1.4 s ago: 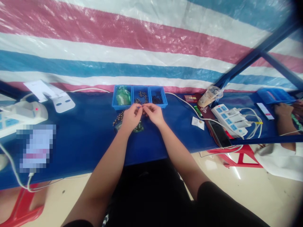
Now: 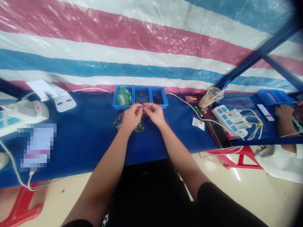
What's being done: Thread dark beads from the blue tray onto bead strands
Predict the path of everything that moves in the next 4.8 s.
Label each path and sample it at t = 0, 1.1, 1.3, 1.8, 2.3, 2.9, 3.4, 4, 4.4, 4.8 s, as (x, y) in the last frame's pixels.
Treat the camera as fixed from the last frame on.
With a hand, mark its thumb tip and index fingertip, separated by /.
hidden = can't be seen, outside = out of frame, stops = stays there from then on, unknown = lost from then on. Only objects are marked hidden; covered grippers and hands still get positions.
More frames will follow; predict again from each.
right hand: (143, 108)/(143, 105) (143, 109)/(143, 106) (143, 109)/(143, 106) (144, 108)/(145, 106) (144, 108)/(143, 102) (146, 114)/(142, 111) (145, 113)/(144, 112) (145, 108)/(144, 106) stops

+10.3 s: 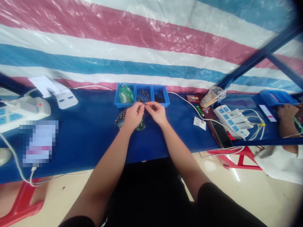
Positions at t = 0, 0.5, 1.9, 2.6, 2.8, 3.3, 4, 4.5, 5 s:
right hand: (146, 107)/(145, 105) (145, 107)/(145, 105) (145, 107)/(145, 104) (145, 107)/(145, 105) (146, 107)/(146, 103) (165, 96)/(161, 94) (165, 96)/(163, 100) (161, 97)/(161, 99) (150, 103)/(150, 103)

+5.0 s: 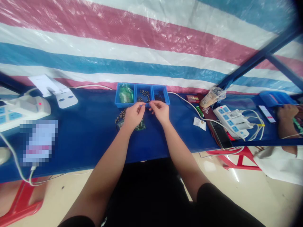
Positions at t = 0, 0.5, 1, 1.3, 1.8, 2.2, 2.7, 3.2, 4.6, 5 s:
left hand: (144, 107)/(145, 105) (140, 105)/(142, 104) (139, 104)/(141, 103) (139, 104)/(141, 103) (139, 104)/(141, 103) (141, 107)/(143, 103) (141, 110)/(144, 108) (140, 112)/(142, 109) (144, 109)/(144, 107) (149, 119)/(149, 115)
right hand: (150, 103)/(150, 103) (144, 116)/(144, 117) (145, 109)/(145, 110) (140, 126)/(139, 118) (140, 122)/(140, 118) (142, 122)/(143, 121) (142, 124)/(143, 123) (143, 124)/(142, 124) (164, 102)/(169, 102) (163, 104)/(164, 101)

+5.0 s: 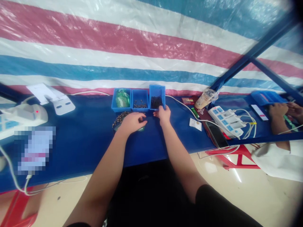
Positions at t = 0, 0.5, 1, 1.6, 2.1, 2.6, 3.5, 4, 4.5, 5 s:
dark bead strand on thread: (141, 119) (141, 119) (143, 119) (142, 114) stops
left hand: (146, 122)/(146, 118) (146, 123)/(147, 119) (146, 119)/(146, 121) (141, 112)/(143, 112) (142, 111)/(142, 110) (140, 110)/(142, 110) (141, 111)/(142, 111) (142, 110)/(141, 108) stops
right hand: (159, 107)/(160, 104) (159, 105)/(160, 104) (163, 105)/(166, 103) (144, 110)/(141, 110) (144, 110)/(143, 111) (143, 110)/(142, 111) (143, 111)/(142, 111) (146, 108)/(145, 108) stops

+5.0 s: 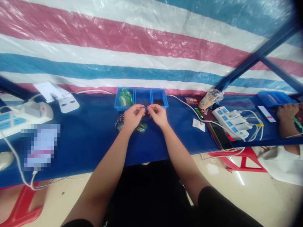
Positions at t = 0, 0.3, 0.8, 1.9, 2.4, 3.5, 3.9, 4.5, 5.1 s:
dark bead strand on thread: (146, 112) (146, 111) (146, 111) (145, 113) (139, 114) (142, 115) stops
small green plastic bag: (142, 127) (142, 127) (142, 127) (142, 127) (139, 126) (147, 110) (145, 109) stops
left hand: (145, 110)/(144, 107) (145, 110)/(144, 107) (145, 110)/(144, 107) (143, 110)/(144, 108) (133, 105)/(134, 104) (143, 109)/(142, 107) (140, 107)/(140, 109) (142, 108)/(141, 106) (143, 109)/(141, 107)
right hand: (148, 107)/(148, 108) (148, 108)/(148, 107) (148, 108)/(148, 108) (164, 101)/(164, 100) (143, 129)/(144, 123) (151, 106)/(153, 103) (149, 107)/(149, 106) stops

